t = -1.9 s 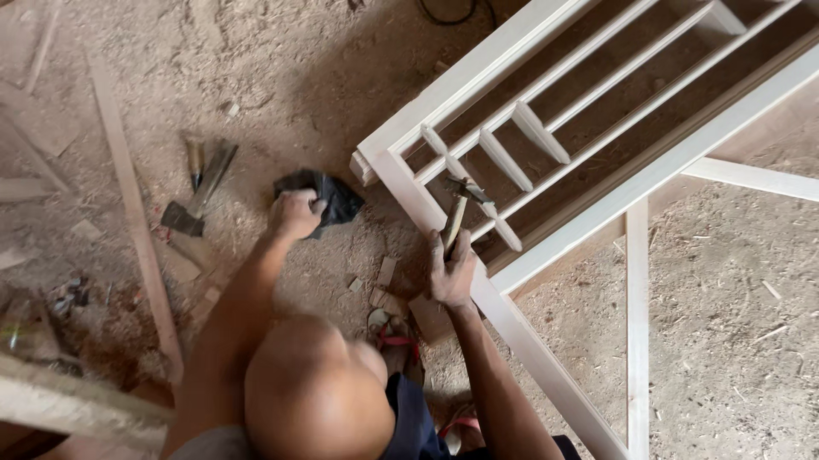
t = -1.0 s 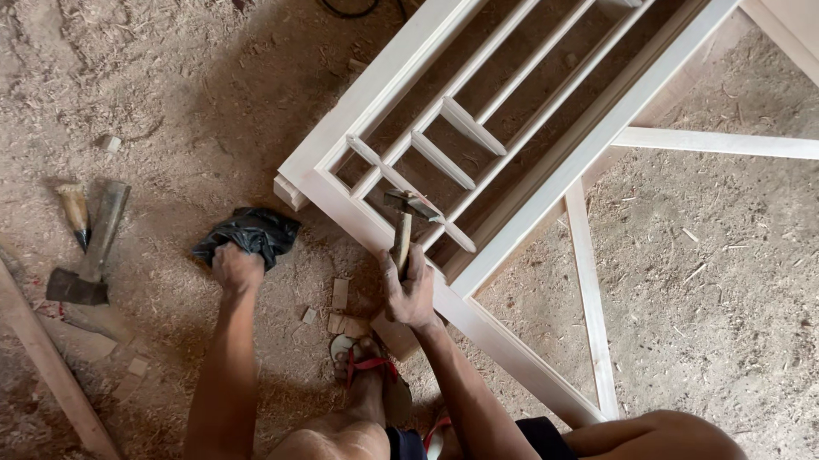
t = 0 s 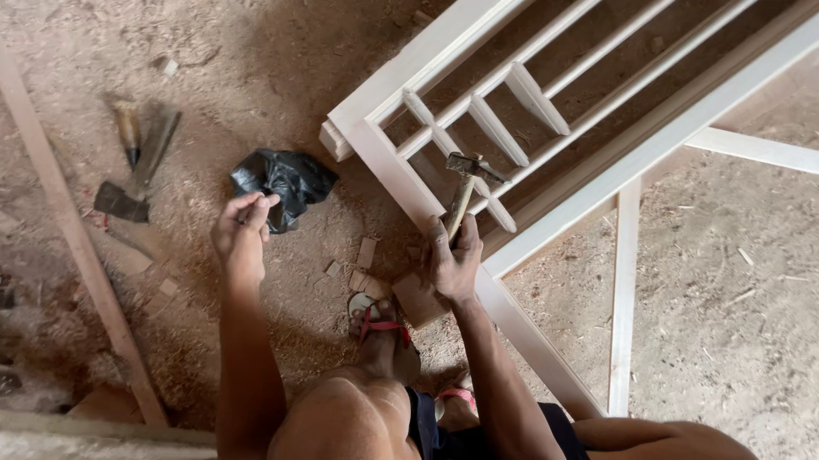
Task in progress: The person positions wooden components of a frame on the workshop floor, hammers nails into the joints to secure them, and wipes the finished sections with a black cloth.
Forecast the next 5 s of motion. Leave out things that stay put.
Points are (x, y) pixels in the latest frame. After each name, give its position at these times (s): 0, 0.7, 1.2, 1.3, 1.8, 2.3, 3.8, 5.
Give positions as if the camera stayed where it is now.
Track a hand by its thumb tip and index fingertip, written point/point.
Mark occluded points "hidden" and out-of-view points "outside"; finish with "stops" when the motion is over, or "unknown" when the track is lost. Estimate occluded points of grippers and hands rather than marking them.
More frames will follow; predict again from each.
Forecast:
small hammer with wooden handle: (466, 185) (670, 268) (636, 281) (612, 264) (527, 231) (518, 228) (503, 211) (503, 185)
left hand: (266, 200)/(264, 196) (504, 217)/(504, 221) (506, 221)/(508, 220) (506, 222)/(508, 220) (502, 225)/(497, 199) (504, 227)/(493, 192) (508, 221)/(471, 177) (479, 221)/(472, 183)
right hand: (438, 221)/(441, 228) (603, 294)/(603, 305) (594, 305)/(602, 309) (588, 303)/(599, 307) (544, 274)/(551, 235) (537, 270)/(540, 232) (524, 253)/(521, 213) (517, 238)/(518, 194)

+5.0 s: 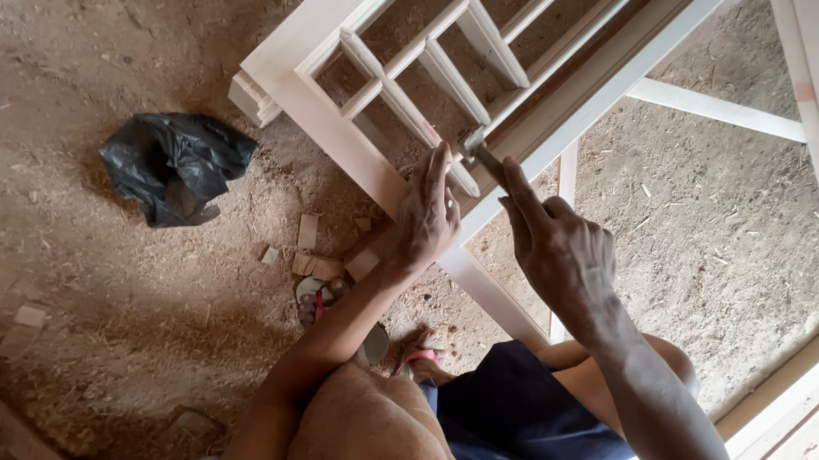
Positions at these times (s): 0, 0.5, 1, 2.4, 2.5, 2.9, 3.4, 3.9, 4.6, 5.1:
small hammer with wooden handle: (485, 156) (487, 188) (494, 179) (523, 194) (530, 192) (535, 188) (508, 154) (475, 158) (500, 143) (490, 156)
thin metal nail: (457, 158) hidden hidden hidden hidden hidden (463, 175) hidden hidden hidden
left hand: (442, 190)/(440, 151) (441, 191)/(441, 155) (447, 183)/(450, 162) (448, 182)/(456, 175) (456, 181)/(460, 175) (469, 183)/(467, 178) stops
right hand: (503, 214)/(504, 166) (509, 228)/(508, 183) (512, 232)/(512, 187) (534, 239)/(542, 201) (540, 238)/(549, 203) (545, 233)/(557, 199) (530, 210)/(536, 167) (507, 198)/(496, 148) (527, 200)/(527, 147) (524, 210)/(521, 156)

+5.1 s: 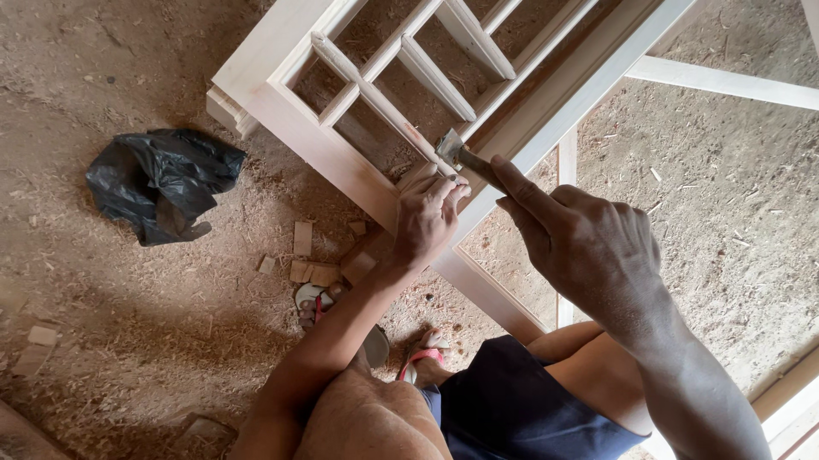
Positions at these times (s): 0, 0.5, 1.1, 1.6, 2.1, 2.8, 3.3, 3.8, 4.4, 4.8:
small hammer with wooden handle: (468, 160) (465, 152) (465, 164) (501, 165) (514, 160) (474, 158) (464, 159) (478, 163) (501, 168) (485, 177)
thin metal nail: hidden hidden (456, 178) (441, 171) (448, 173) (458, 175) hidden hidden (461, 180) (463, 181)
left hand: (459, 187)/(459, 179) (456, 189)/(458, 178) (455, 189)/(462, 180) (446, 186)/(442, 173) (453, 185)/(457, 182) (464, 184)/(459, 184) (460, 184)/(459, 185) (461, 183)/(461, 185) (458, 190)/(460, 182) (461, 189)/(459, 188)
right hand: (508, 214)/(500, 158) (505, 211)/(496, 156) (508, 218)/(493, 167) (527, 216)/(529, 169) (534, 209)/(543, 168) (508, 210)/(505, 161) (502, 204)/(489, 149) (515, 207)/(503, 157) (525, 220)/(526, 176) (510, 227)/(503, 177)

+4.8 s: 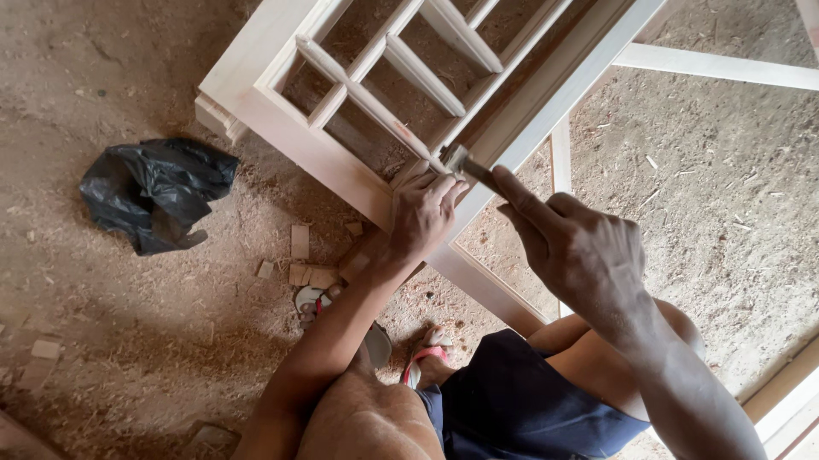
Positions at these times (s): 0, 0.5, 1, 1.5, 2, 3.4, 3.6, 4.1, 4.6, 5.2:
small hammer with wooden handle: (472, 169) (467, 157) (462, 179) (430, 114) (379, 79) (365, 77) (400, 106) (401, 104) (399, 84) (402, 64)
thin metal nail: (456, 176) (438, 171) (391, 111) (344, 50) hidden (336, 51) (349, 27) (349, 41) (349, 45) (344, 40)
left hand: (454, 184)/(452, 183) (444, 182)/(449, 180) (314, 27)/(317, 37) (313, 26)/(329, 37) (318, 19)/(304, 37) (305, 2)/(292, 28) (311, 9)/(313, 24) (313, 23)/(306, 36) (321, 29)/(323, 38) (311, 21)/(315, 32)
right hand: (501, 218)/(491, 168) (499, 211)/(495, 166) (473, 230)/(487, 193) (421, 171)/(446, 131) (348, 134)/(396, 104) (347, 138)/(387, 101) (361, 153)/(404, 123) (362, 153)/(411, 121) (358, 134)/(408, 100) (359, 123)/(399, 85)

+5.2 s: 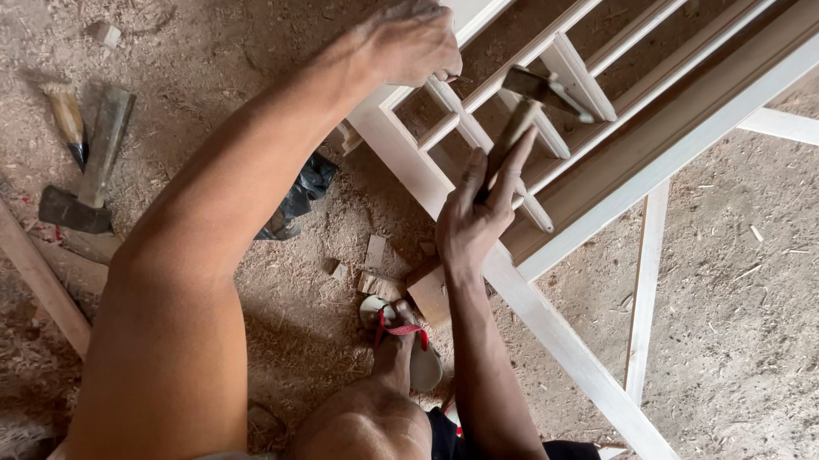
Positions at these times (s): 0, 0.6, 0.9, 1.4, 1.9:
small hammer with wooden handle: (527, 109) (513, 118) (522, 109) (518, 96) (538, 147)
left hand: (435, 57)/(435, 67) (429, 55)/(437, 67) (433, 60)/(432, 73) (426, 49)/(421, 68) outside
right hand: (473, 157)/(520, 127) (472, 164)/(525, 134) (479, 154)/(535, 126) (477, 149)/(529, 117) (500, 195)/(544, 163)

